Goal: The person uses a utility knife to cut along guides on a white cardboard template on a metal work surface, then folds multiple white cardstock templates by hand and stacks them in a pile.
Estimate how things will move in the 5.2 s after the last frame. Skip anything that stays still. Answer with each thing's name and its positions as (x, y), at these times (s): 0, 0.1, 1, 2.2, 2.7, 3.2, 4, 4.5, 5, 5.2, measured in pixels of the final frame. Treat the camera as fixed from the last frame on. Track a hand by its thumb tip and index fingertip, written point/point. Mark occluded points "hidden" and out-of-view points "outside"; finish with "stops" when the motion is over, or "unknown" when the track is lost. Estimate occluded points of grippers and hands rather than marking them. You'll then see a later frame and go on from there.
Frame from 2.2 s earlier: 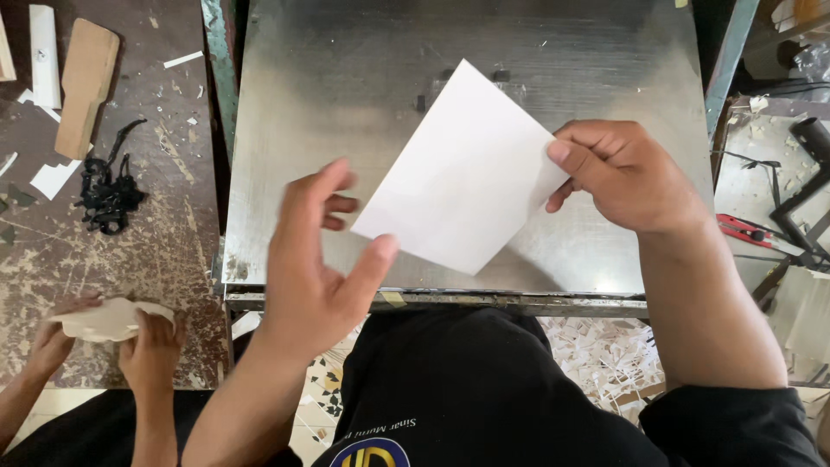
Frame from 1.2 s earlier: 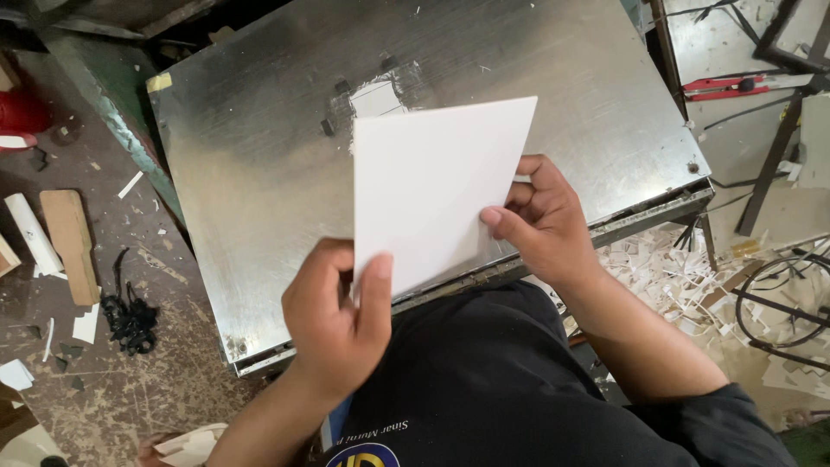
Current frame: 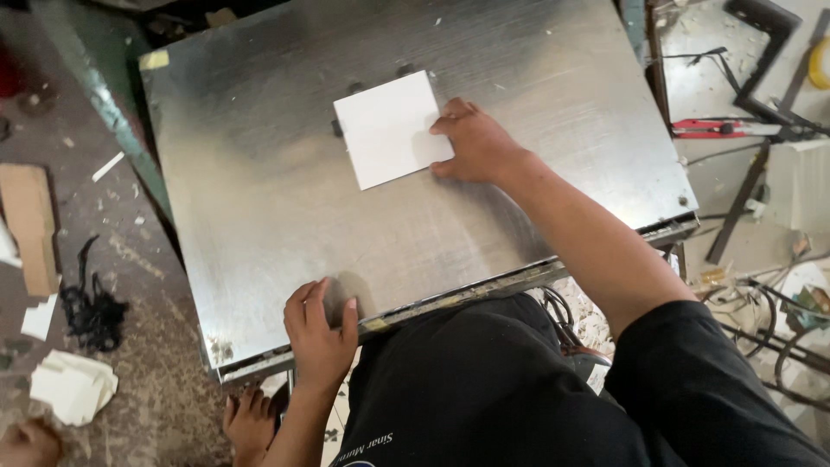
stack of white cardstock: hidden hidden outside outside (795, 176) (582, 205) (553, 236) (595, 177) (578, 198) (570, 189)
left hand: (351, 307)/(327, 286) (356, 300)/(332, 276) outside outside (706, 236)/(709, 112) (508, 273)/(499, 166) (485, 192)/(491, 222) (513, 244)/(490, 116) (551, 295)/(485, 166) (541, 292)/(481, 150)
right hand: (436, 176)/(434, 138) (431, 181)/(430, 133) outside outside (778, 253)/(818, 137) (663, 256)/(603, 156) (607, 167)/(577, 218) (648, 238)/(664, 113) (581, 289)/(631, 152) (562, 275)/(614, 157)

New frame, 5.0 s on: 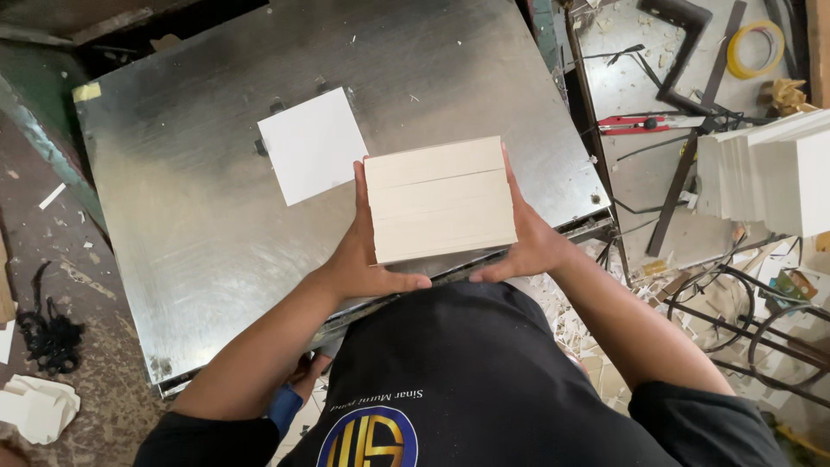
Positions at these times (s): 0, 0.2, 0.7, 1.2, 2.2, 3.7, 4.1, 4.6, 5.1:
stack of white cardstock: (438, 200) (437, 191) (463, 186) (465, 197) (520, 171) (683, 223) stops
stack of white cardstock: (794, 175) (794, 175) (794, 175) (794, 175) (794, 175) (814, 188) (818, 206) outside (568, 169)
left hand: (433, 292)/(358, 173) (421, 290)/(356, 158) (429, 261)/(444, 122) (450, 260)/(420, 165) (479, 241)/(465, 142) outside/(806, 130) outside/(809, 164) outside (490, 142)/(525, 183)
right hand: (463, 286)/(498, 153) (456, 272)/(497, 158) (471, 266)/(506, 145) (476, 276)/(496, 136) (553, 228)/(596, 138) outside/(819, 219) outside/(812, 232) outside (608, 233)/(630, 215)

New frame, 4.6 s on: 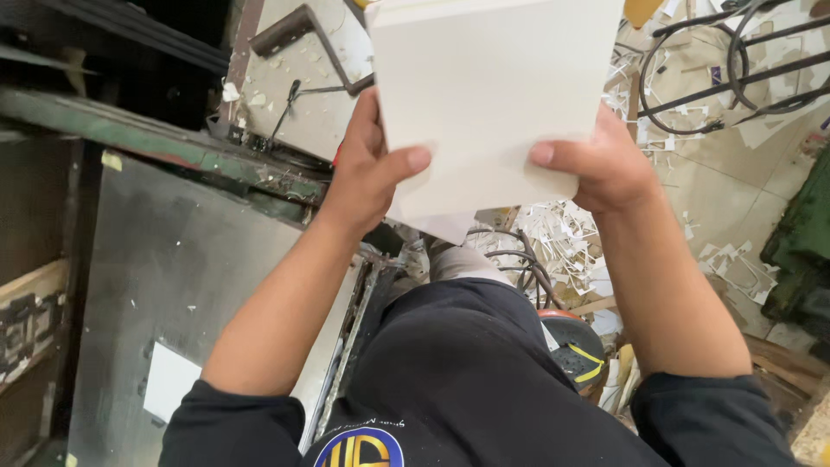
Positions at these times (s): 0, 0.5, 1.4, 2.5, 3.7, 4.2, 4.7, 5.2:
stack of white cardstock: (490, 104) (227, 344) (246, 368) (448, 200) (433, 197) stops
stack of white cardstock: hidden (483, 57) (483, 57) (483, 57) (471, 41) (322, 145) (244, 357) (277, 342)
left hand: (424, 161)/(407, 107) (112, 440)/(230, 363) (282, 413)/(201, 384) (434, 207)/(389, 181) (465, 26)/(423, 26) (231, 157)/(302, 130) (263, 419)/(197, 386) (284, 422)/(209, 391)
right hand: (533, 163)/(518, 98) (261, 394)/(220, 413) (266, 433)/(233, 337) (468, 218)/(491, 188) (495, 58)/(505, 58) (328, 258)/(341, 204) (263, 397)/(221, 328) (303, 382)/(271, 336)

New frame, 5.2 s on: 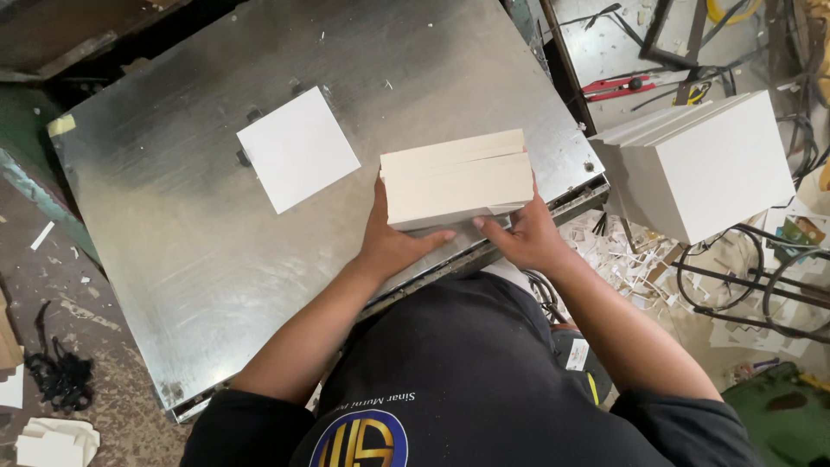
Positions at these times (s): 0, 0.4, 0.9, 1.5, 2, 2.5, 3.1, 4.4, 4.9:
stack of white cardstock: (456, 180) (496, 190) (757, 191) (751, 170) stops
metal press lever with handle: hidden hidden hidden outside (248, 464) (329, 423) (322, 416) (335, 420) (335, 420)
left hand: (454, 244)/(389, 166) (500, 229)/(447, 162) (818, 192)/(719, 132) (482, 263)/(455, 224) (265, 454)/outside (356, 431)/(361, 419) (346, 406)/(337, 408) (296, 268)/(263, 242) (302, 326)/(252, 346)
right hand: (480, 227)/(504, 165) (562, 200)/(565, 169) outside/(812, 201) (609, 207)/(634, 161) (351, 181)/(342, 125) (339, 177)/(321, 135) (347, 188)/(330, 138) (413, 279)/(404, 241) (371, 157)/(367, 137)

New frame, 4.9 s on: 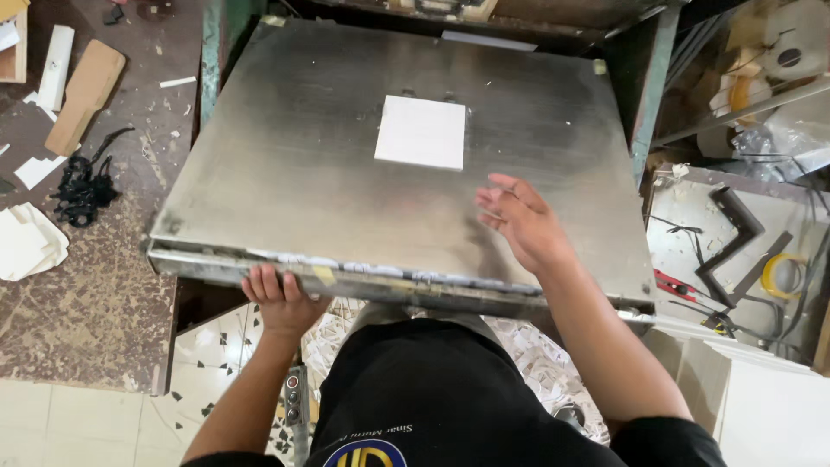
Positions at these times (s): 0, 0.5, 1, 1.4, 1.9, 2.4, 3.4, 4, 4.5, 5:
white cardstock sheet / box template: (420, 131) (416, 171) (406, 241) (420, 257) (414, 265) (412, 275) (396, 221) (406, 266) (412, 273) (420, 286)
left hand: (330, 289)/(291, 276) (315, 303)/(287, 272) (367, 201)/(374, 213) (382, 204)/(392, 213) (376, 215)/(380, 234) (376, 237)/(378, 250) (349, 223)/(348, 231) (387, 316)/(394, 274) (379, 331)/(403, 292) (391, 280)/(405, 277)
right hand: (498, 204)/(496, 189) (442, 185)/(447, 186) (423, 270)/(424, 252) (435, 270)/(435, 253) (439, 282)/(440, 257) (424, 301)/(432, 265) (519, 350)/(504, 347) (412, 322)/(438, 283) (388, 330)/(433, 278) (448, 317)/(474, 294)

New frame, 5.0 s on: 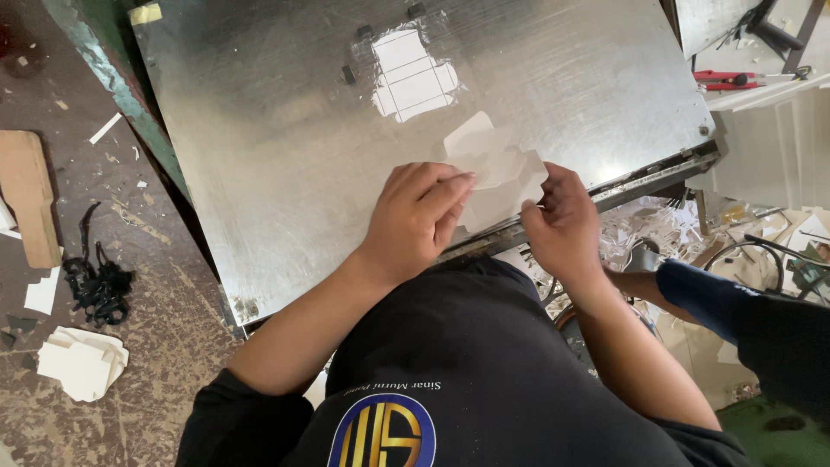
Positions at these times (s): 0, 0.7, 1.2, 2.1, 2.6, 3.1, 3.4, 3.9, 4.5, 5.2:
white cardstock sheet / box template: (493, 195) (516, 205) (533, 243) (526, 288) (503, 277) (503, 263) (489, 243) (456, 230) (425, 206) (381, 221)
white die-cut box template: (475, 140) (475, 140) (475, 140) (475, 140) (475, 140) (475, 140) (475, 140) (475, 140) (475, 140) (485, 169)
left hand: (469, 200)/(480, 190) (490, 245)/(494, 188) (498, 265)/(503, 251) (498, 301)/(503, 281) (480, 287)/(486, 269) (479, 286)/(483, 265) (473, 279)/(474, 254) (432, 240)/(432, 220) (399, 217)/(362, 164) (360, 221)/(338, 178)
right hand: (531, 212)/(546, 174) (539, 262)/(564, 190) (553, 268)/(568, 257) (561, 300)/(559, 287) (541, 278)/(541, 262) (535, 275)/(538, 257) (526, 266)/(529, 240) (490, 253)/(500, 209) (512, 218)/(532, 182) (489, 207)/(527, 152)

